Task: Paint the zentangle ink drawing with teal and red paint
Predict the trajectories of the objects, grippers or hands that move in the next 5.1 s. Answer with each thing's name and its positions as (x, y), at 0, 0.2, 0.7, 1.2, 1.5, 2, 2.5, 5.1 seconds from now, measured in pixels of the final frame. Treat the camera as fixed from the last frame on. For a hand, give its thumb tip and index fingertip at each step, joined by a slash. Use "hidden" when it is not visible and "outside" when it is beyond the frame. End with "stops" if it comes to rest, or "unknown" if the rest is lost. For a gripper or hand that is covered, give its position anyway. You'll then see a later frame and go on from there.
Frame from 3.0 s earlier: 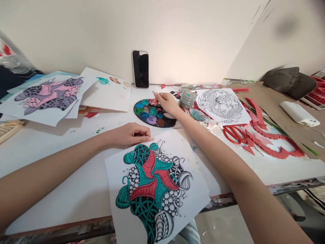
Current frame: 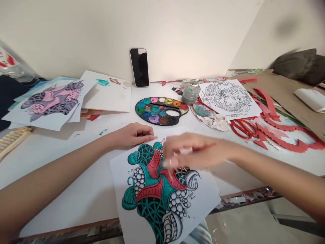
thin red paintbrush: (197, 151) (203, 151) (201, 152) (203, 152) (205, 151) (203, 152) (198, 152) (196, 155)
left hand: (155, 138)/(146, 143) (155, 138)/(145, 143) (155, 138)/(144, 142) (147, 139)/(137, 140) (145, 141)/(137, 142) (148, 137)/(137, 142) (150, 137)/(138, 141) (149, 140)/(138, 143)
right hand: (168, 155)/(175, 164) (176, 157)/(196, 173) (171, 161)/(196, 162) (173, 155)/(197, 160) (177, 151)/(198, 158) (180, 152)/(197, 154) (176, 149)/(196, 154) (177, 154)/(195, 164)

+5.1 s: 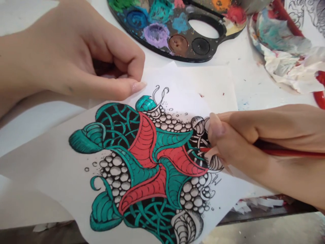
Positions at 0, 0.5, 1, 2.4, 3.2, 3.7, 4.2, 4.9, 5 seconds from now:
thin red paintbrush: (277, 152) (287, 148) hidden hidden hidden hidden hidden hidden hidden
teal and red zentangle drawing: (158, 164) (158, 164) (155, 172) (159, 162) (154, 169) stops
left hand: (139, 90)/(115, 95) (140, 89)/(118, 92) (127, 85)/(101, 91) (153, 41)/(144, 35) (159, 80)/(146, 60) (160, 80)/(147, 56) (161, 80)/(146, 57) (160, 72)/(145, 56) (162, 74)/(145, 56)

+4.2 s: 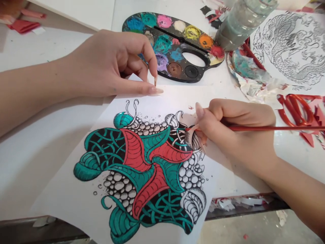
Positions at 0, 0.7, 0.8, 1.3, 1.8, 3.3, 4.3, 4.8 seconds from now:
left hand: (160, 94)/(150, 76) (160, 89)/(149, 75) (162, 90)/(149, 75) (161, 94)/(151, 78) (162, 93)/(150, 82) (160, 90)/(148, 86) stops
right hand: (193, 114)/(218, 143) (191, 115)/(210, 144) (192, 116)/(209, 144) (192, 120)/(225, 144) (192, 122)/(230, 140) (192, 119)/(227, 142) (190, 121)/(228, 142) (192, 121)/(232, 141)

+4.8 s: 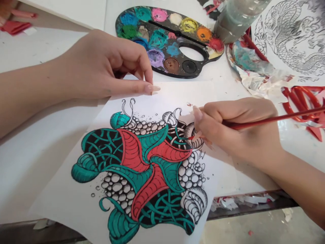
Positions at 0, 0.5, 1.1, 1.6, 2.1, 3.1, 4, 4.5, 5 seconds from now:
thin red paintbrush: (256, 123) (258, 123) (266, 119) (288, 112) (271, 117) (174, 9) (234, 110) (203, 90) (262, 98)
teal and red zentangle drawing: (150, 165) (150, 165) (150, 165) (150, 165) (154, 167) (167, 154) (171, 168) (185, 168) (179, 170)
left hand: (158, 90)/(145, 86) (157, 89)/(145, 86) (158, 90)/(144, 88) (153, 97)/(149, 88) (151, 86)/(149, 81) (132, 79)/(131, 74) (134, 64)/(125, 47) (146, 85)/(149, 78) (150, 101)/(150, 95)
right hand: (190, 118)/(233, 138) (185, 118)/(227, 139) (183, 120)/(232, 139) (239, 71)/(229, 135) unknown

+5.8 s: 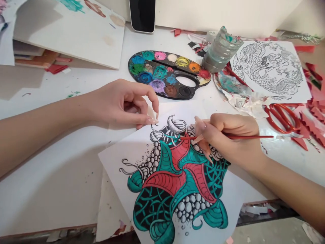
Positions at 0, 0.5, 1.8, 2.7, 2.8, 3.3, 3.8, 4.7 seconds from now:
right hand: (194, 126)/(222, 149) (188, 131)/(219, 149) (192, 124)/(212, 147) (187, 128)/(224, 148) (186, 130)/(220, 150) (186, 131)/(220, 151) (190, 123)/(218, 150) (196, 119)/(212, 147)

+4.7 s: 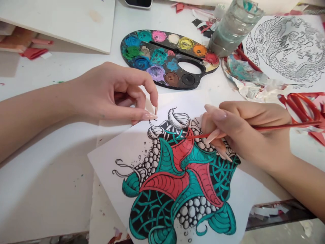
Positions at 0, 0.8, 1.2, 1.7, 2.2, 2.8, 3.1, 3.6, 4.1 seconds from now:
thin red paintbrush: (256, 129) (244, 133) (244, 134) (245, 137) (243, 135) (242, 137) (242, 136) (243, 135) (251, 119)
right hand: (203, 112)/(222, 146) (198, 119)/(225, 145) (196, 120)/(223, 147) (198, 113)/(211, 147) (197, 119)/(207, 149) (193, 125)/(220, 154) (191, 130)/(221, 154) (191, 129)/(220, 152) (249, 77)/(237, 127)

